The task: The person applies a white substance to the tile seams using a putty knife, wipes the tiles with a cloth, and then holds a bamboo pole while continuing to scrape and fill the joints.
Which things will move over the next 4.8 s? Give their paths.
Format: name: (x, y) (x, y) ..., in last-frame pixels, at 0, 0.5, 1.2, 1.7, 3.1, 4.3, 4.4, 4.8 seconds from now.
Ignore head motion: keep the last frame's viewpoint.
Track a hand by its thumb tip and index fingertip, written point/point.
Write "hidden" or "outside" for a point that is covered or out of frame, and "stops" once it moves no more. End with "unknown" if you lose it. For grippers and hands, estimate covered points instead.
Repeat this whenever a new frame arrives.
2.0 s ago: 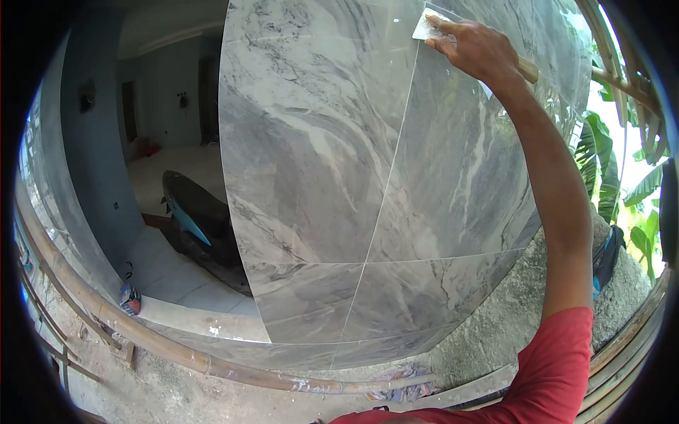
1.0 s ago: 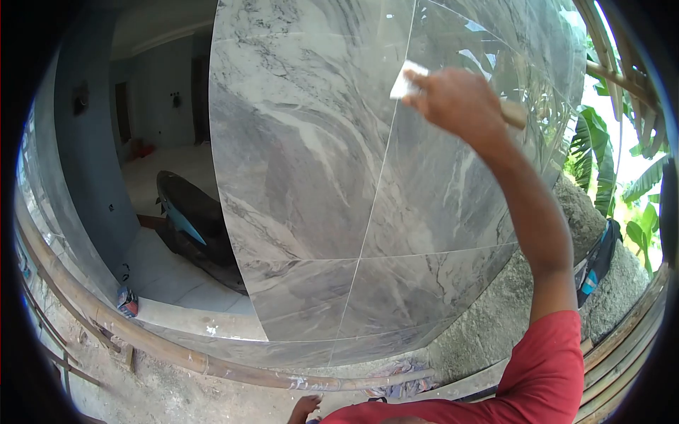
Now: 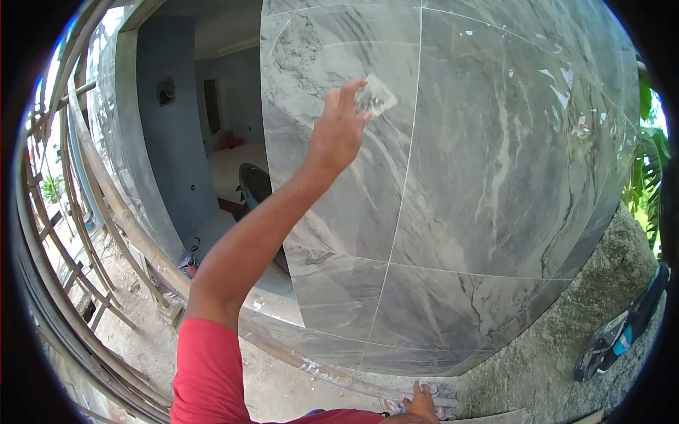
putty knife with wooden handle: (370, 98) (384, 61) (412, 26) (417, 25) (413, 10) (419, 27) (422, 15) (417, 26)
left hand: (366, 115)/(360, 82) (383, 73)/(369, 48) (407, 35)/(403, 25) (402, 32)/(395, 32) (403, 21)/(394, 23) (406, 40)/(405, 37) (415, 27)/(403, 27) (411, 35)/(399, 35)
right hand: (402, 396)/(421, 380) (403, 414)/(413, 404) (409, 399)/(414, 387) (407, 401)/(409, 392) (405, 413)/(408, 408) (403, 407)/(409, 405) (400, 410)/(404, 406) (409, 414)/(412, 411)

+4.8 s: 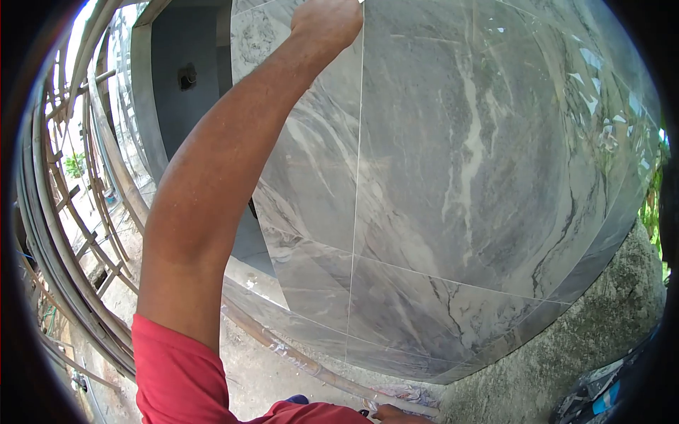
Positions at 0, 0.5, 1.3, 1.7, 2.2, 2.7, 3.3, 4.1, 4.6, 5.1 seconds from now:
putty knife with wooden handle: (360, 2) (353, 4) (375, 326) (374, 335) (396, 230) (330, 135) (315, 194) (325, 97) (303, 125) (406, 32)
left hand: (352, 12)/(344, 15) (341, 22)/(341, 15) (363, 335)/(367, 316) (362, 351)/(358, 318) (324, 354)/(329, 343) (287, 350)/(293, 340) (265, 332)/(271, 323) (256, 332)/(265, 325) (256, 330)/(265, 323) (256, 334)/(264, 329)
right hand: (372, 416)/(376, 413) (372, 413)/(374, 412) (361, 343)/(375, 319) (361, 349)/(377, 318) (390, 259)/(393, 215) (335, 157)/(327, 120) (307, 210)/(317, 186) (315, 111)/(332, 86) (296, 131)/(309, 107) (392, 40)/(418, 26)

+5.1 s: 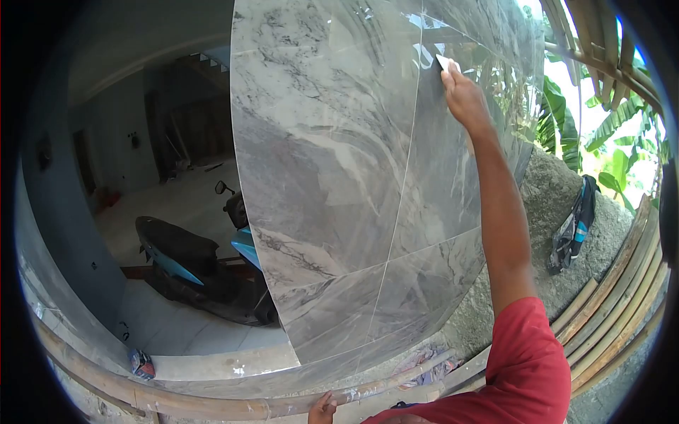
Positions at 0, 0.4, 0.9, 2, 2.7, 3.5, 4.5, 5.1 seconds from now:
putty knife with wooden handle: (448, 67) (447, 45) (437, 32) (418, 365) (374, 359) (308, 279) (307, 302) (340, 296)
left hand: (335, 401)/(331, 392) (339, 394)/(335, 386) (369, 374)/(362, 363) (367, 395)/(363, 383) (368, 367)/(362, 364) (305, 288)/(316, 284) (308, 308)/(315, 303) (338, 299)/(347, 297)
right hand: (444, 72)/(450, 61) (447, 52)/(448, 40) (434, 36)/(439, 26) (413, 369)/(419, 355) (379, 370)/(377, 344) (318, 290)/(324, 290) (313, 308)/(323, 308) (346, 298)/(354, 301)

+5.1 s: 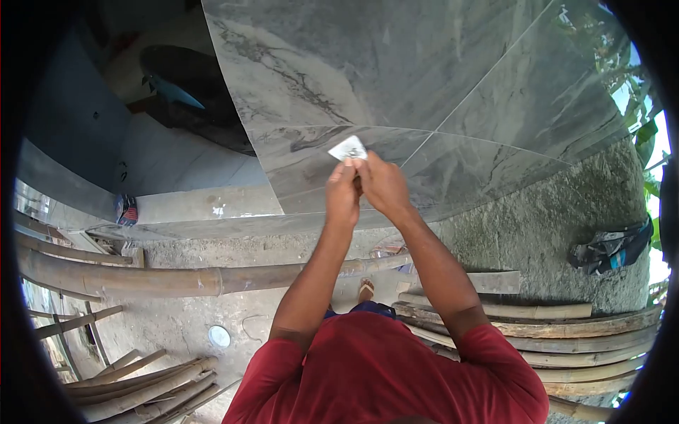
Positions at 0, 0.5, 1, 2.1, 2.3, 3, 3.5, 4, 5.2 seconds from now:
putty knife with wooden handle: (350, 153) (399, 151) (412, 156) (443, 146) (453, 134) (434, 158) (399, 243) (435, 283) (472, 273)
black, gray and blue cloth: (610, 249) (610, 249) (610, 249) (610, 249) (610, 249) (610, 249) (610, 249) (610, 249) (655, 189)
left hand: (346, 158)/(359, 158) (395, 155)/(393, 175) (408, 160)/(408, 176) (437, 144)/(439, 151) (448, 134)/(449, 140) (431, 157)/(433, 169) (397, 239)/(392, 246) (498, 257)/(498, 251) unknown
right hand: (357, 160)/(366, 167) (406, 153)/(389, 165) (414, 159)/(398, 168) (446, 148)/(430, 154) (457, 138)/(440, 142) (434, 162)/(422, 171) (398, 264)/(413, 235) (433, 302)/(440, 286) (470, 289)/(474, 278)

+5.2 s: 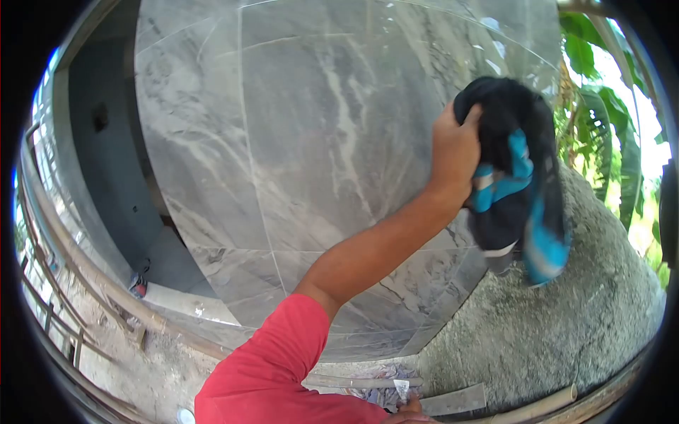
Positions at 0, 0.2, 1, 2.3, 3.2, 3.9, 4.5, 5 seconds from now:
putty knife with wooden handle: (402, 389) (396, 388) (361, 368) (372, 386) (348, 365) (369, 391) (382, 370) (380, 388)
black, gray and blue cloth: (511, 170) (388, 189) (301, 118) (210, 185) (277, 252) (260, 256) (281, 241) (185, 102)
left hand: (475, 106)/(480, 102) (370, 149)/(379, 141) (346, 103)/(352, 68) (176, 133)/(153, 127) (309, 260)/(301, 238) (275, 263)/(260, 236) (299, 255)/(305, 222) (146, 64)/(151, 57)
right hand: (398, 404)/(406, 395) (384, 403)/(388, 396) (354, 363)/(355, 347) (377, 398)/(373, 388) (351, 382)/(352, 366) (372, 405)/(374, 395) (381, 386)/(384, 376) (375, 400)/(382, 390)

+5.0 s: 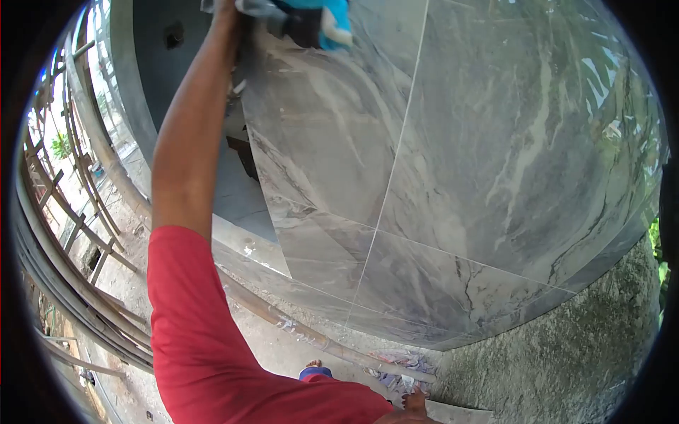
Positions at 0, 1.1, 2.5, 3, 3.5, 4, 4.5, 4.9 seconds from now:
putty knife with wooden handle: (410, 386) (404, 375) (393, 421) (435, 411) (406, 421) (436, 398) (427, 421) (516, 374)
black, gray and blue cloth: (297, 19) (371, 161) (481, 290) (568, 278) (470, 301) (573, 263) (601, 261) (559, 266)
left hand: outside (392, 167)/(399, 124) (497, 296)/(506, 297) (582, 280)/(591, 281) (479, 306)/(491, 307) (579, 254)/(598, 260) (599, 262)/(618, 260) (558, 264)/(581, 270)
right hand: (401, 397)/(410, 387) (398, 387)/(406, 379) outside (426, 420)/(434, 416) outside/(405, 423) (425, 408)/(438, 400) outside/(427, 423) (506, 384)/(516, 376)

